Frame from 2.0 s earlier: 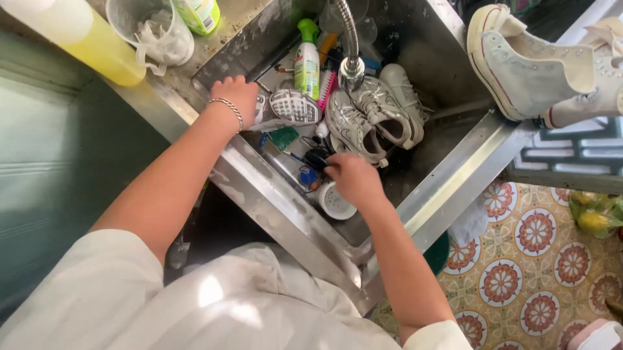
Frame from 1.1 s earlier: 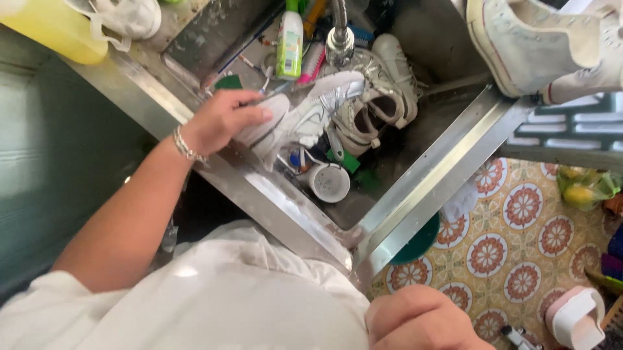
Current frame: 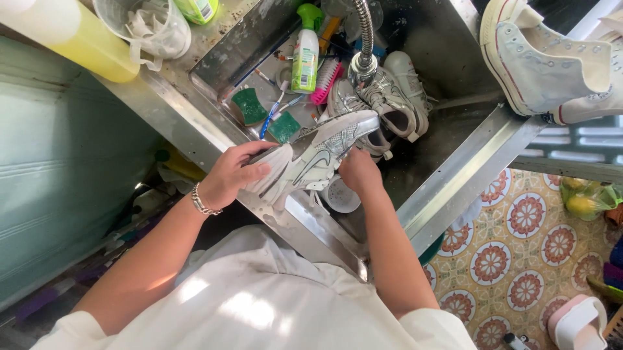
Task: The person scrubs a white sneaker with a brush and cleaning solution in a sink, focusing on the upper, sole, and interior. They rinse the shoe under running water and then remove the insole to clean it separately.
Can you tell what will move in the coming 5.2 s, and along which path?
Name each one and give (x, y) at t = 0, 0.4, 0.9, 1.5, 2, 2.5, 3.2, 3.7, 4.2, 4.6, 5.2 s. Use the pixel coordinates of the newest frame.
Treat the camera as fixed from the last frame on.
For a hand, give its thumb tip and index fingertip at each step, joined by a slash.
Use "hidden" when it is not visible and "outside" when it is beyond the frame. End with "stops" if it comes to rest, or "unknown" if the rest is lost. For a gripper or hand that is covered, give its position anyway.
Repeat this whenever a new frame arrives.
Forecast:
white and silver mesh sneaker: (313, 156) (313, 169) (343, 184) (348, 188) (348, 197) (344, 223) (327, 228) (322, 232) (297, 224) (280, 201) (273, 174)
white scrub brush with grey grip: (329, 174) (323, 181) (355, 212) (360, 216) (380, 207) (433, 202) (393, 210) (390, 215) (361, 200) (347, 158) hidden
left hand: (270, 168)/(279, 148) (280, 182)/(291, 144) (319, 222)/(324, 184) (317, 220)/(327, 183) (317, 217)/(326, 181) (291, 198)/(297, 221) (309, 241)/(290, 237) (305, 246)/(316, 245) (278, 239)/(273, 233) (255, 223)/(246, 236) (247, 192)/(240, 207)
right hand: (346, 170)/(354, 155) (339, 197)/(340, 195) (354, 220)/(358, 209) (344, 223)/(351, 218) (366, 213)/(373, 208) (431, 212)/(418, 200) (373, 214)/(370, 213) (367, 220)/(367, 215) (336, 221)/(350, 201) (350, 166)/(349, 160) (290, 54)/(321, 40)

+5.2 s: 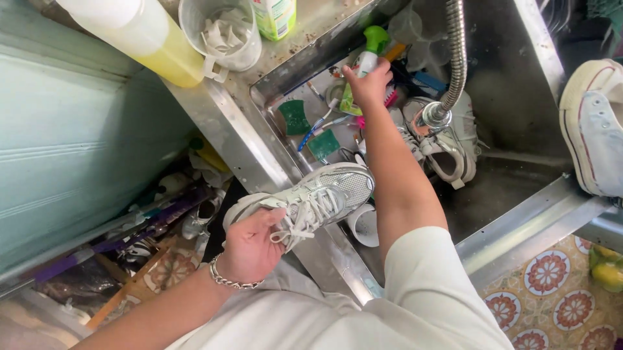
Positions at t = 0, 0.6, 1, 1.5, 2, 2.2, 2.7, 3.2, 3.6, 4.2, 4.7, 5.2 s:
white and silver mesh sneaker: (310, 202) (310, 192) (315, 196) (317, 201) (318, 197) (317, 197) (317, 198) (332, 221) (339, 263) (339, 265) (340, 254) (342, 255)
white scrub brush with grey grip: hidden hidden (381, 215) (381, 215) (370, 173) (368, 167) (446, 236) outside outside (376, 256) (404, 250) (401, 251)
white spray bottle with green trigger: (363, 70) (382, 141) (381, 280) (387, 274) (357, 106) stops
left hand: (279, 215)/(271, 231) (282, 201)/(299, 197) (285, 184)/(316, 175) (281, 187)/(313, 176) (283, 191)/(309, 180) (286, 191)/(313, 182) (287, 187)/(316, 182) (297, 211)/(328, 195) (306, 252)/(335, 241) (310, 246)/(345, 245) (308, 233)/(349, 230) (306, 237)/(347, 229)
right hand: (345, 69)/(379, 60) (360, 155)/(389, 124) (350, 277)/(363, 245) (361, 254)/(379, 257) (359, 159)/(378, 154) (370, 175)/(377, 167) (402, 240)/(421, 249) outside outside (373, 271)/(378, 271) (391, 264)/(401, 265) (392, 267)/(403, 267)

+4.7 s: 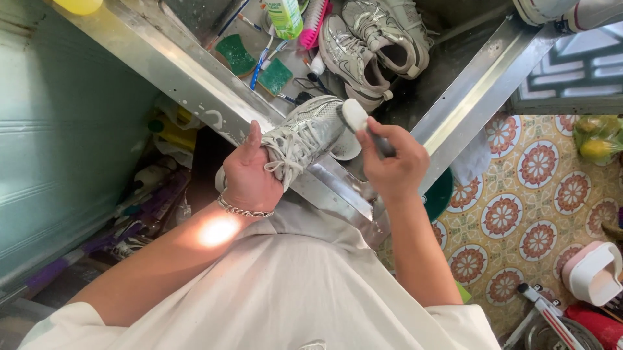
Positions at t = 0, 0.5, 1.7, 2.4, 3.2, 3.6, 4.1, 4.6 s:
white and silver mesh sneaker: (297, 139) (300, 141) (307, 138) (302, 142) (308, 134) (310, 137) (329, 125) (307, 115)
white scrub brush with grey grip: (363, 124) (361, 129) (329, 149) (356, 122) (304, 161) (355, 145) (323, 166) (376, 120)
left hand: (255, 121)/(301, 116) (255, 126)/(300, 117) (261, 116)/(311, 115) (254, 114)/(311, 116) (238, 112)/(308, 109) (230, 111)/(305, 109) (242, 107)/(317, 105) (238, 111)/(289, 97)
right hand: (351, 138)/(361, 134) (354, 141)/(364, 137) (340, 149)/(344, 147) (356, 125)/(358, 124) (315, 159)/(320, 153) (350, 150)/(358, 147) (339, 164)/(344, 165) (373, 127)/(381, 124)

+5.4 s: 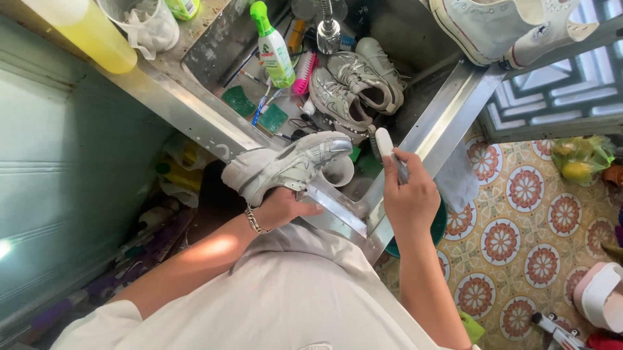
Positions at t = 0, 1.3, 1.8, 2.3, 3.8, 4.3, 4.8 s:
white and silver mesh sneaker: (287, 165) (301, 167) (300, 166) (314, 153) (308, 157) (309, 160) (312, 149)
white scrub brush with grey grip: (387, 150) (341, 173) (314, 189) (346, 171) (327, 160) (357, 150) (342, 162)
left hand: (324, 209)/(322, 182) (338, 220)/(328, 186) (338, 221)/(326, 190) (256, 138)/(329, 141) (259, 136)/(308, 140) (256, 132)/(310, 139) (237, 122)/(308, 127)
right hand: (383, 160)/(390, 159) (336, 181)/(342, 175) (321, 189)/(330, 183) (342, 178)/(351, 174) (332, 160)/(342, 157) (350, 160)/(359, 158) (338, 170)/(345, 166)

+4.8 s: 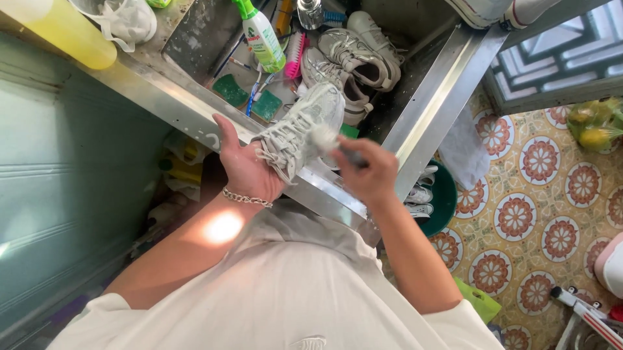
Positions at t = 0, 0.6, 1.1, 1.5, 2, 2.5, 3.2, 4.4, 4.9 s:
white and silver mesh sneaker: (300, 133) (300, 138) (305, 137) (286, 143) (263, 136) (299, 173) (311, 180) (306, 186) (319, 182)
white scrub brush with grey grip: (334, 144) (343, 139) (325, 160) (334, 145) (329, 148) (350, 147) (360, 148) (331, 180) (359, 159)
left hand: (217, 110)/(295, 110) (215, 118)/(297, 119) (225, 118)/(303, 119) (292, 129)/(277, 151) (269, 166)/(274, 150) (312, 176)/(321, 145) (329, 186)/(331, 156) (337, 195)/(331, 170) (337, 194)/(331, 171)
right hand: (331, 153)/(338, 148) (336, 149)/(345, 144) (331, 160)/(339, 157) (349, 157)/(347, 146) (339, 157)/(343, 154) (351, 151)/(352, 138) (353, 151)/(360, 152) (339, 162)/(348, 169) (355, 155)/(364, 159)

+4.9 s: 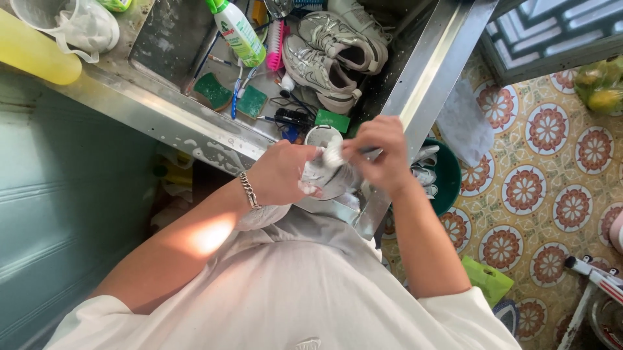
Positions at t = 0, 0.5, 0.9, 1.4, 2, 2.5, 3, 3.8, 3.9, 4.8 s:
white and silver mesh sneaker: (307, 180) (311, 178) (306, 178) (313, 177) (315, 175) (313, 177) (312, 163) (281, 130) (280, 129) (285, 140)
white scrub brush with grey grip: (343, 154) (355, 144) (331, 173) (358, 146) (354, 145) (353, 146) (396, 133) (335, 165) (303, 189) (283, 196)
left hand: (326, 191)/(319, 167) (322, 194)/(318, 167) (322, 192)/(322, 159) (319, 191)/(319, 164) (320, 190)/(320, 164) (314, 194)/(315, 174) (296, 177)/(309, 170) (305, 184)/(294, 189) (300, 184)/(292, 189) (299, 204)/(291, 180)
right hand: (338, 150)/(348, 154) (345, 148)/(354, 157) (334, 162)/(342, 167) (345, 145)/(357, 150) (346, 144)/(357, 152) (343, 150)/(354, 158) (396, 134)/(400, 137) (326, 166)/(332, 169) (309, 179)/(316, 181) (288, 182)/(297, 182)

